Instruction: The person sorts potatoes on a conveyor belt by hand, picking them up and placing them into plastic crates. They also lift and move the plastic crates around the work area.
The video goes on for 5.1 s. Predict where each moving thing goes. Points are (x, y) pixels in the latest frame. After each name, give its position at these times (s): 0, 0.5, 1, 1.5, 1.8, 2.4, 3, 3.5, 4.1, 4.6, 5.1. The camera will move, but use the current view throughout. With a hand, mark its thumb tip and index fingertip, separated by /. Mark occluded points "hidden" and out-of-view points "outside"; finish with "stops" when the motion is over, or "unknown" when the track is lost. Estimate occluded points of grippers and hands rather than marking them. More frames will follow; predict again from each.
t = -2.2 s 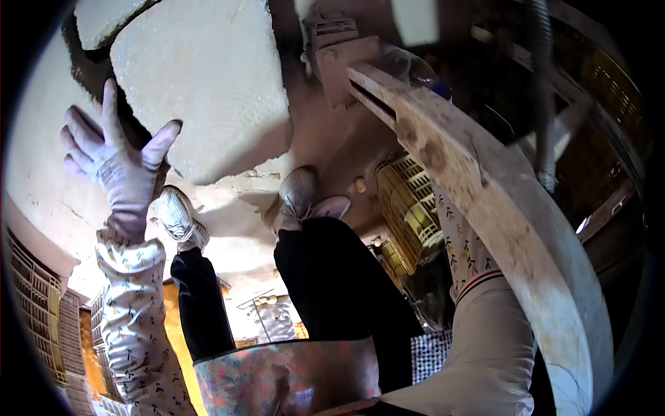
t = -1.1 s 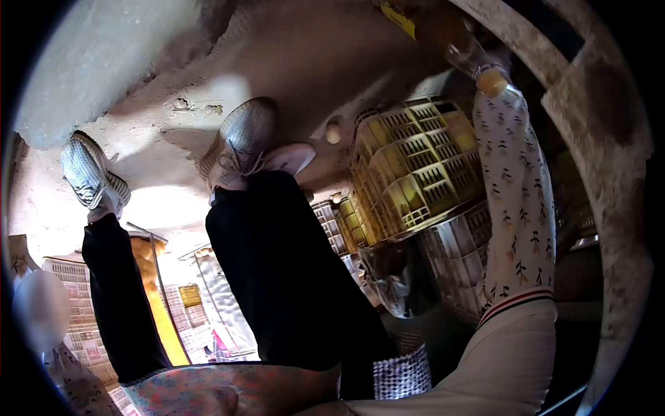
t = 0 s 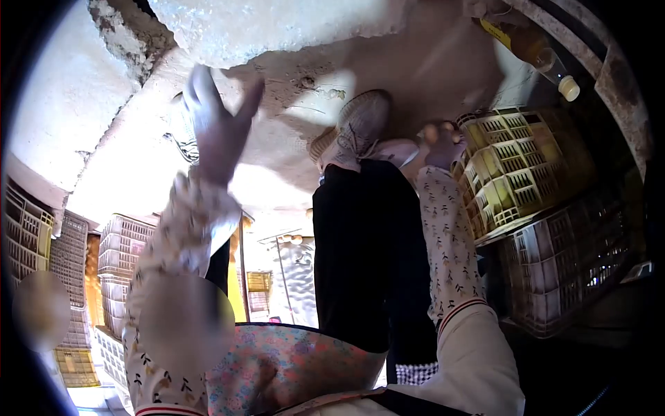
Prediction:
large oval potato: (429, 133) (429, 137) (418, 131) (412, 146) (320, 311) (288, 165) (292, 217) (245, 219) (280, 403) hidden hidden
small yellow potato: (449, 127) (454, 129) (429, 112) (429, 107) (333, 246) (301, 141) hidden hidden (262, 347) hidden hidden
medium round potato: hidden hidden (418, 103) (379, 84) (268, 237) hidden hidden (260, 200) (285, 343) hidden hidden
pale oval potato: hidden hidden hidden hidden hidden hidden hidden (330, 223) (343, 321) hidden hidden
left hand: (260, 94)/(238, 64) (319, 83)/(316, 59) (403, 113)/(405, 109) (382, 121)/(390, 101) (276, 272)/(290, 217) (284, 147)/(293, 148) (275, 161)/(313, 170) (243, 181)/(259, 193) (246, 349)/(286, 337) unknown
right hand: (444, 125)/(453, 129) (443, 128)/(446, 123) (416, 136)/(415, 112) (406, 137)/(404, 108) (318, 267)/(305, 227) (295, 148)/(297, 140) (283, 202)/(286, 180) (332, 201)/(331, 200) (368, 319)/(351, 304) unknown

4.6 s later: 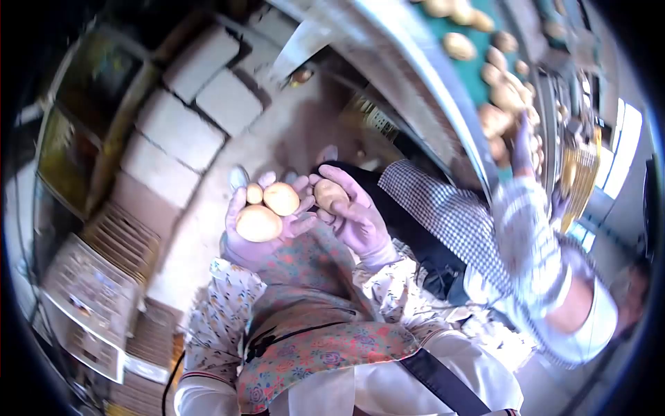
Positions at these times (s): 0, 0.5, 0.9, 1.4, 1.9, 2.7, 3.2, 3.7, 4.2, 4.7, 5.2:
large oval potato: (259, 224) (554, 171) (580, 66) (589, 42) (589, 42) hidden hidden hidden hidden hidden hidden
small yellow potato: (255, 193) (431, 72) outside outside hidden hidden hidden hidden hidden hidden hidden
medium round potato: (281, 199) (444, 110) (541, 19) (551, 3) (551, 3) hidden hidden hidden hidden hidden hidden
pale oval potato: (330, 194) (466, 210) (518, 78) (538, 33) outside hidden hidden hidden hidden hidden hidden
left hand: (237, 183)/(269, 173) (413, 46)/(453, 63) outside/(544, 4) unknown
right hand: (338, 207)/(324, 167) (469, 195)/(466, 148) (537, 51)/(516, 22) (553, 40)/(528, 6) (561, 8)/outside unknown

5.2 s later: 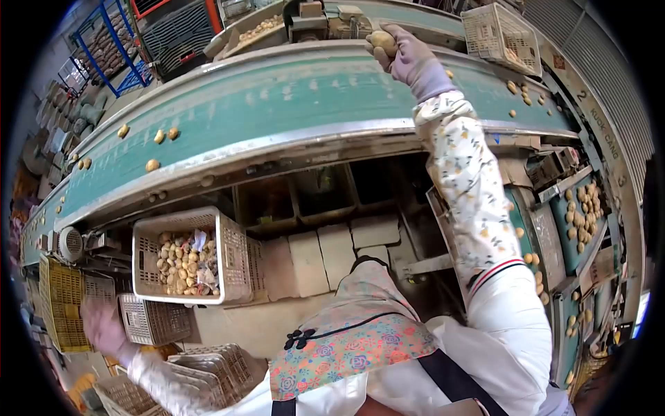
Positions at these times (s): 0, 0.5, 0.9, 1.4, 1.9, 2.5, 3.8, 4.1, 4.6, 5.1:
pale oval potato: (382, 43) (273, 142) hidden hidden hidden hidden hidden hidden hidden hidden
brown blemished potato: hidden (394, 60) (394, 60) (394, 60) (394, 60) (168, 118) hidden hidden hidden hidden
oblong yellow potato: hidden hidden hidden hidden (448, 38) (448, 38) (448, 38) (448, 38) (427, 37) hidden
oval yellow potato: hidden hidden hidden (481, 45) (481, 45) (481, 45) (481, 45) (481, 45) (481, 45) (448, 36)
left hand: (105, 318)/(105, 303) (248, 202)/(259, 192) (177, 222)/(177, 225) (239, 108)/(232, 100) (336, 62)/(340, 47) (177, 145)/(163, 140) (309, 83)/(299, 81) (313, 76)/(310, 84) (359, 65)/(358, 69) (400, 49)/(397, 43)
right hand: (382, 47)/(373, 41) (277, 152)/(265, 141) (283, 108)/(277, 100) (353, 97)/(363, 94) (400, 82)/(400, 82) (425, 79)/(426, 75) (458, 73)/(457, 67) (440, 64)/(447, 60) (421, 45)/(427, 47) (451, 68)/(449, 68)

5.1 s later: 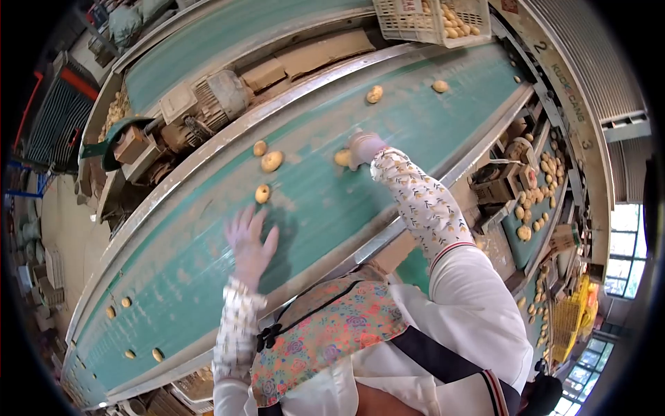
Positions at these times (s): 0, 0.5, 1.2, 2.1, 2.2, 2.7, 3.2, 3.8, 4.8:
white plastic crate of potatoes: (432, 20) (432, 20) outside outside outside (323, 21) (314, 47) (314, 75) (314, 75)
long blemished potato: (374, 95) (374, 95) (374, 95) (374, 95) (374, 95) (374, 95) (374, 95) (180, 291) hidden
left hand: (271, 233)/(262, 218) (235, 155)/(223, 132) (255, 111)/(246, 87) (265, 282)/(235, 272) (266, 281)/(236, 271) (260, 295)/(231, 286) (226, 271)/(198, 260) (196, 280)/(183, 275) (305, 295)/(299, 271)
right hand: (355, 166)/(354, 151) (431, 78)/(444, 66) (405, 26)/(411, 29) (303, 43)/(308, 35) outside outside (405, 35)/(404, 9) (352, 167)/(367, 145) (428, 252)/(425, 243)

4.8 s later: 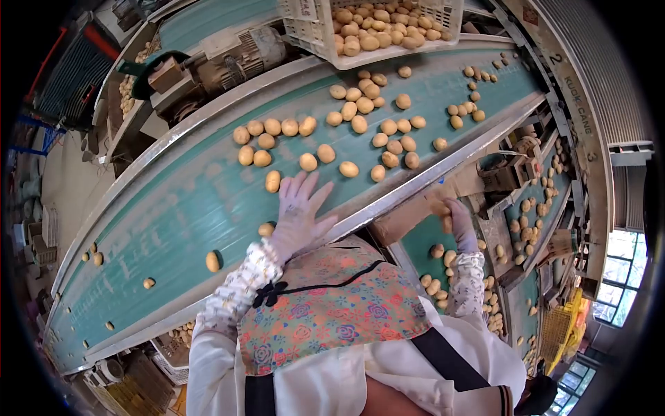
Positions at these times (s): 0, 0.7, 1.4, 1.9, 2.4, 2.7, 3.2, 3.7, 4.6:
left hand: (336, 216)/(335, 186) (196, 226)/(176, 217) (182, 250)/(165, 249) (249, 190)/(236, 171) (216, 215)/(203, 207) (257, 228)/(242, 213) (308, 211)/(300, 185) (232, 221)/(219, 213) (262, 182)/(244, 167)
right hand: (452, 199)/(449, 193) (295, 155)/(299, 128) (323, 130)/(331, 106) (361, 171)/(365, 147) (380, 155)/(393, 136) (361, 121)/(366, 102) (366, 124)/(367, 105) (439, 174)/(449, 170) (345, 155)/(346, 140)

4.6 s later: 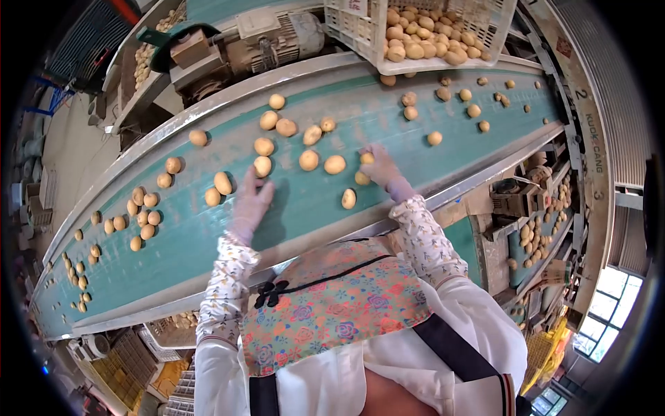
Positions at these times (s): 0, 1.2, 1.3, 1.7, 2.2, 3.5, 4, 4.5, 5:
left hand: (274, 185)/(255, 166) (226, 272)/(238, 249) (219, 283)/(229, 260) (197, 311)/(194, 298) (204, 246)/(196, 244) (213, 194)/(206, 183) (291, 217)/(279, 185) (276, 221)/(263, 197) (239, 235)/(215, 221)
right hand: (362, 165)/(365, 149) (252, 289)/(224, 256) (250, 304)/(220, 270) (253, 285)/(232, 256) (317, 201)/(313, 175) (316, 189)/(318, 167) (333, 170)/(330, 165) (415, 141)/(426, 128) (431, 130)/(441, 127)

